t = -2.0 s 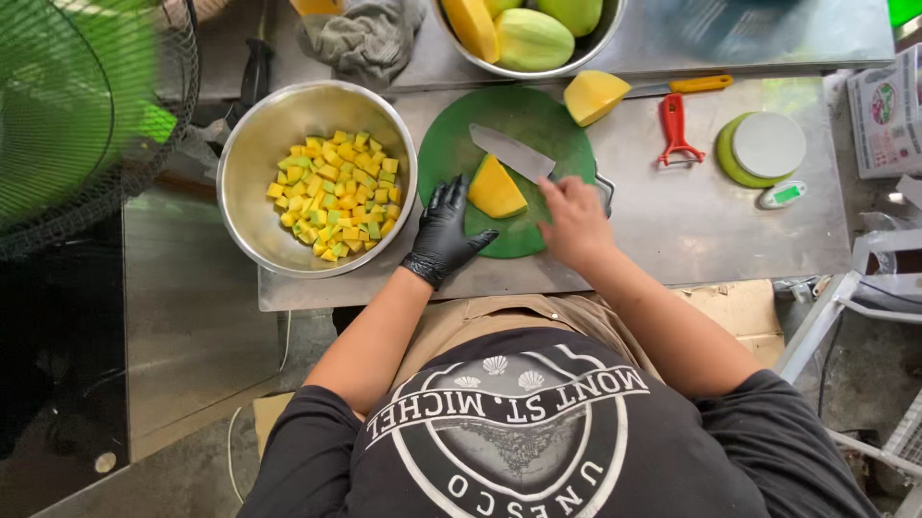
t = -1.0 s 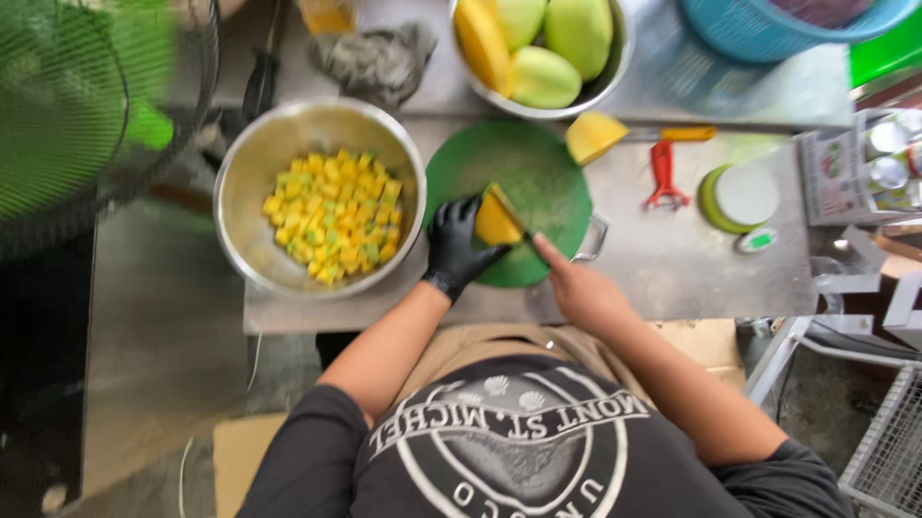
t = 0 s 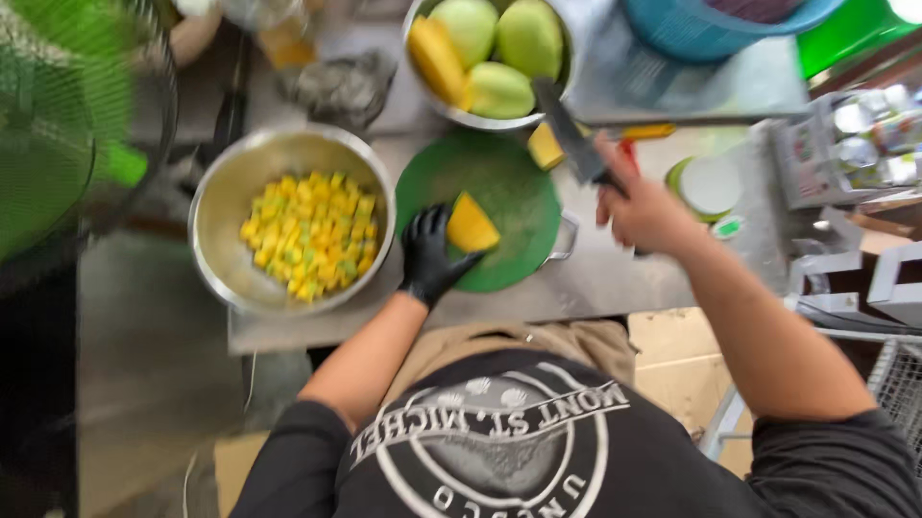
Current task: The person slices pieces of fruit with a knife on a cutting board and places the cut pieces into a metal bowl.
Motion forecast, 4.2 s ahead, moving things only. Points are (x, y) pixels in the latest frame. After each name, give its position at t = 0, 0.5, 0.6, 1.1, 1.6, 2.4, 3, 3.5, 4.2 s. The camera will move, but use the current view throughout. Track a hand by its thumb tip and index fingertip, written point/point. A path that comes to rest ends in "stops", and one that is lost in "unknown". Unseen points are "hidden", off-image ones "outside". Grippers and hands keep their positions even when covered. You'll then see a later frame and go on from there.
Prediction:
large kitchen knife with black handle: (582, 155) (492, 235) (491, 232) (488, 222) (487, 235) (506, 217) (495, 263) (426, 213) (508, 205)
flat yellow mango wedge: (470, 224) (470, 226) (469, 224) (469, 228) (473, 224) (470, 225) (480, 212) (394, 162) hidden
left hand: (482, 254)/(447, 206) (481, 252)/(448, 204) (480, 253)/(449, 205) (480, 252)/(452, 205) (478, 252)/(448, 216) (481, 254)/(443, 211) (489, 215)/(481, 187) (398, 158)/(383, 125) (419, 238)/(414, 210)
right hand: (608, 191)/(607, 136) (526, 281)/(508, 239) (526, 279)/(506, 238) (514, 258)/(501, 215) (520, 281)/(502, 239) (526, 251)/(520, 208) (501, 276)/(500, 240) (435, 237)/(428, 184) (525, 234)/(521, 194)

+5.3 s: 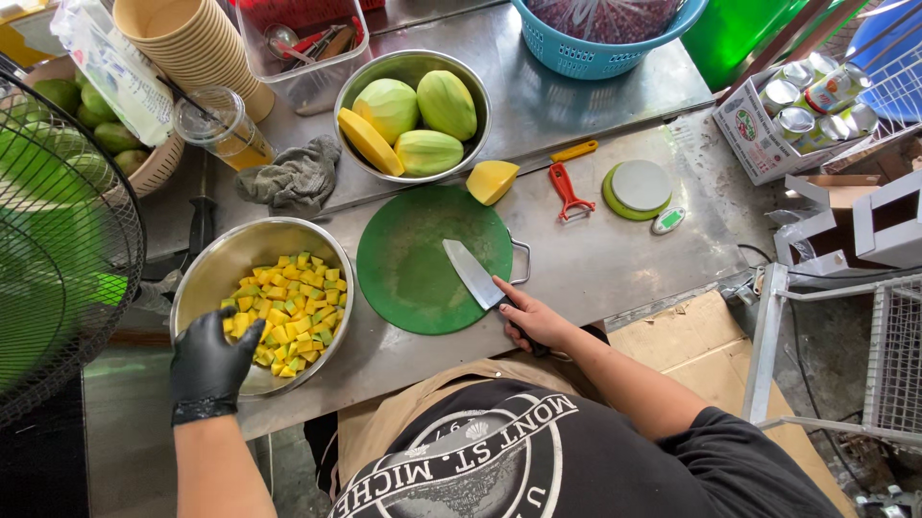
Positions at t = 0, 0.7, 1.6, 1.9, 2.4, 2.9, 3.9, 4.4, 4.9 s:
large kitchen knife with black handle: (484, 289) (491, 284) (566, 255) (580, 270) (558, 269) (527, 274) (511, 274) (488, 259) (453, 260)
thick peeled mango chunk: (491, 181) (491, 181) (506, 182) (507, 176) (460, 238) (431, 270) (424, 271) (416, 235) (416, 226)
left hand: (261, 316)/(239, 306) (452, 306)/(418, 257) (512, 215)/(490, 164) (510, 195)/(492, 151) (461, 234)/(462, 227) (418, 256)/(438, 249) (405, 254)/(433, 248) (385, 224)/(410, 210) (385, 215)/(397, 195)
right hand: (502, 309)/(495, 278) (509, 305)/(501, 275) (564, 293)/(566, 272) (582, 307)/(580, 288) (563, 304)/(558, 285) (538, 305)/(532, 288) (536, 293)/(516, 294) (509, 287)/(503, 300) (484, 283)/(480, 307)

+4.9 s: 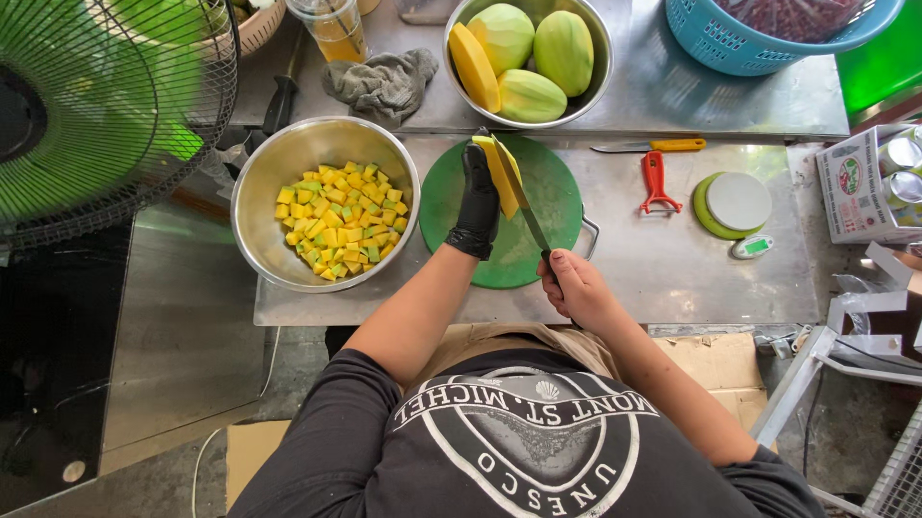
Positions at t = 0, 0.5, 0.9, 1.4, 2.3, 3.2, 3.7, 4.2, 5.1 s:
large kitchen knife with black handle: (532, 220) (525, 220) (522, 224) (518, 223) (519, 233) (516, 252) (513, 253) (515, 258) (520, 272)
thick peeled mango chunk: (501, 174) (497, 173) (495, 172) (501, 174) (501, 197) (504, 219) (499, 217) (501, 223) (508, 234)
left hand: (473, 153)/(486, 138) (510, 163)/(481, 142) (515, 166)/(488, 149) (512, 159)/(496, 154) (506, 174)/(509, 184) (499, 210)/(483, 187) (495, 207)/(477, 189) (496, 212)/(479, 198) (497, 216)/(481, 202)
right hand: (557, 253)/(543, 276) (547, 253)/(541, 276) (539, 257)/(540, 283) (532, 255)/(532, 279) (531, 252)/(533, 279) (525, 245)/(528, 278) (518, 245)/(522, 279) (522, 250)/(525, 287) (530, 269)/(530, 304)

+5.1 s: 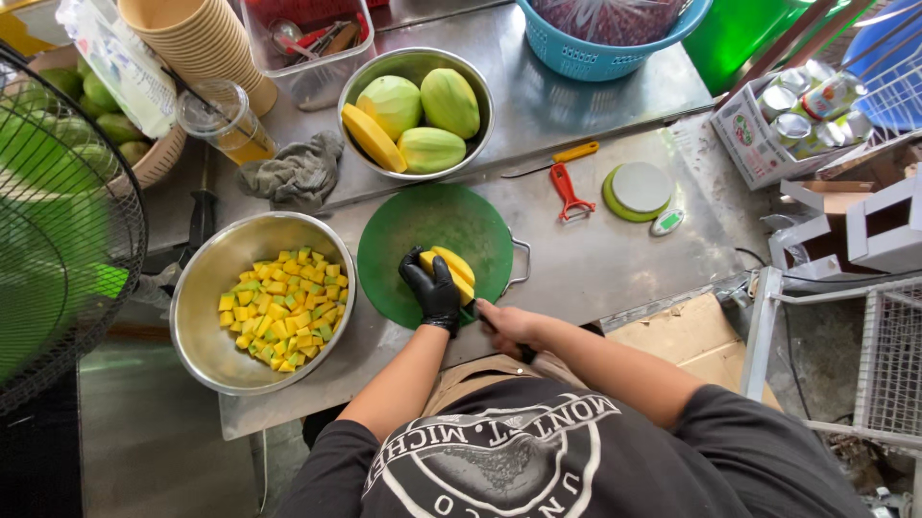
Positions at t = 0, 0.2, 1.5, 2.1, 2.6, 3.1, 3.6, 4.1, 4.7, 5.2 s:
large kitchen knife with black handle: (470, 305) (464, 304) (477, 271) (488, 258) (487, 254) (486, 253) (489, 264) (479, 269) (502, 241) (481, 279)
left hand: (435, 260)/(417, 252) (433, 262)/(417, 253) (449, 296)/(425, 246) (452, 293)/(427, 252) (442, 293)/(426, 252) (443, 289)/(428, 254) (443, 289)/(427, 254) (447, 286)/(427, 249) (459, 304)/(432, 265) (453, 290)/(424, 255)
right hand: (478, 299)/(489, 333) (470, 297)/(478, 329) (491, 286)/(502, 307) (499, 272)/(508, 295) (502, 269)/(509, 293) (502, 269)/(509, 293) (498, 277)/(507, 297) (493, 287)/(506, 290) (513, 272)/(506, 231) (505, 301)/(484, 267)

